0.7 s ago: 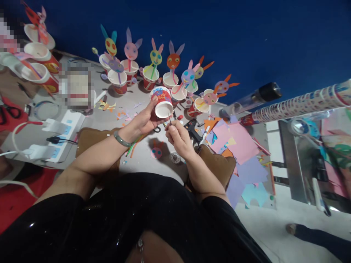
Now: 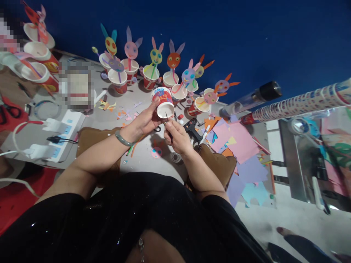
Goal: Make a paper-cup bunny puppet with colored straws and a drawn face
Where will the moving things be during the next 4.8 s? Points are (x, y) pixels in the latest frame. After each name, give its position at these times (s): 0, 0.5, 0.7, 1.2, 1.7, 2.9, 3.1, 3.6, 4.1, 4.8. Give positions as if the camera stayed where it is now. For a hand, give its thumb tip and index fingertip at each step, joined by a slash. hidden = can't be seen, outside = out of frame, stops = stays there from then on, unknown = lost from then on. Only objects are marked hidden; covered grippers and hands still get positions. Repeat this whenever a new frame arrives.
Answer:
left hand: (160, 94)/(168, 103) (159, 93)/(168, 101) (160, 94)/(167, 104) (162, 95)/(166, 106) (165, 99)/(165, 104) (169, 105)/(163, 100) stops

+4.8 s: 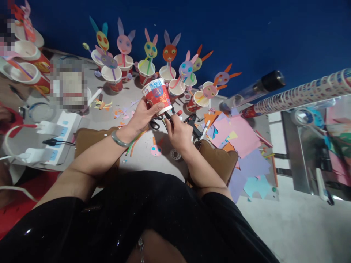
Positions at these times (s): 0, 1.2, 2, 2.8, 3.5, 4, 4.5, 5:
left hand: (166, 102)/(160, 97) (163, 101)/(160, 98) (158, 92)/(163, 102) (165, 104)/(161, 97) (165, 105)/(160, 97) (166, 106)/(161, 98) (159, 98)/(159, 98) (154, 94)/(163, 97)
right hand: (163, 118)/(170, 124) (165, 118)/(169, 122) (165, 118)/(170, 126) (164, 118)/(170, 124) (163, 118)/(170, 125) (163, 119)/(170, 124) (161, 119)/(168, 127) (171, 118)/(174, 124)

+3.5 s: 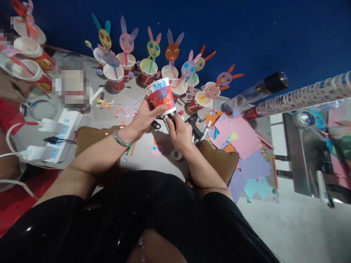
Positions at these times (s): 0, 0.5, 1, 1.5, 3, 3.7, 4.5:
red printed paper cup: (162, 97) (162, 97) (158, 95) (158, 96) (169, 105) stops
small dark scissors: (172, 120) (172, 120) (170, 117) (177, 114) (182, 116) (194, 114) (186, 114)
left hand: (168, 105)/(162, 96) (168, 106)/(163, 98) (162, 97)/(161, 98) (156, 94)/(165, 97) (164, 115)/(169, 99) (172, 118)/(164, 91) (167, 119)/(167, 96)
right hand: (165, 117)/(171, 125) (165, 118)/(171, 124) (163, 119)/(170, 127) (173, 118)/(176, 124) (170, 117)/(177, 120) (181, 112)/(186, 110) (177, 113)/(180, 111)

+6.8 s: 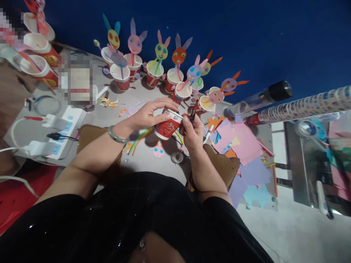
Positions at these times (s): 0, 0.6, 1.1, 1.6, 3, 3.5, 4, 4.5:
red printed paper cup: (169, 125) (163, 115) (163, 116) (162, 117) (164, 107) (164, 105) (164, 106) (163, 108)
small dark scissors: (189, 121) (180, 116) (175, 117) (174, 118) (176, 120) (174, 122) (174, 121) (174, 119)
left hand: (174, 120)/(177, 112) (166, 107)/(161, 108) (166, 108)/(162, 108) (165, 109)/(163, 110) (167, 111)/(165, 114) (167, 111)/(166, 115) stops
right hand: (184, 117)/(181, 121) (183, 116)/(179, 119) (171, 121)/(172, 127) (170, 121)/(172, 128) (171, 121)/(173, 124) (171, 116)/(172, 127) (170, 118)/(172, 127) (168, 120)/(171, 126)

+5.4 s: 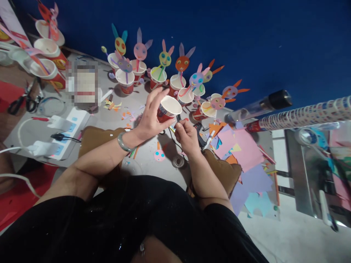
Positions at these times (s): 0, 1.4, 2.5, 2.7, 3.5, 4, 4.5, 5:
left hand: (172, 117)/(172, 94) (172, 121)/(169, 92) (173, 122)/(170, 92) (172, 122)/(169, 92) (169, 119)/(169, 95) (170, 122)/(170, 95) (173, 124)/(173, 96) (173, 125)/(173, 97)

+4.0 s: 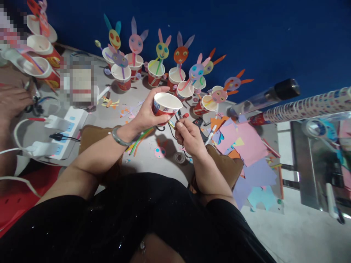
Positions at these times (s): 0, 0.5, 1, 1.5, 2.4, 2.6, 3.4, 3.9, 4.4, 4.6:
red printed paper cup: (166, 107) (167, 107) (168, 107) (168, 107) (172, 115) (173, 116) (171, 115) (171, 116) stops
small dark scissors: (179, 119) (179, 121) (179, 124) (180, 124) (194, 119) (191, 120) (188, 122) (191, 125) stops
left hand: (169, 118)/(168, 90) (172, 119)/(171, 90) (172, 120)/(171, 91) (172, 120)/(171, 92) (170, 118)/(173, 96) (172, 121)/(175, 96) (170, 118)/(167, 115) (168, 124)/(167, 123) (168, 124)/(169, 123) (168, 124)/(168, 120)
right hand: (178, 121)/(177, 130) (175, 123)/(177, 126) (178, 118)/(177, 129) (177, 119)/(175, 129) (173, 126)/(189, 125) (168, 129)/(186, 126) (165, 127)/(184, 125) (169, 129)/(187, 127) (172, 125)/(189, 126) (172, 125)/(189, 125)

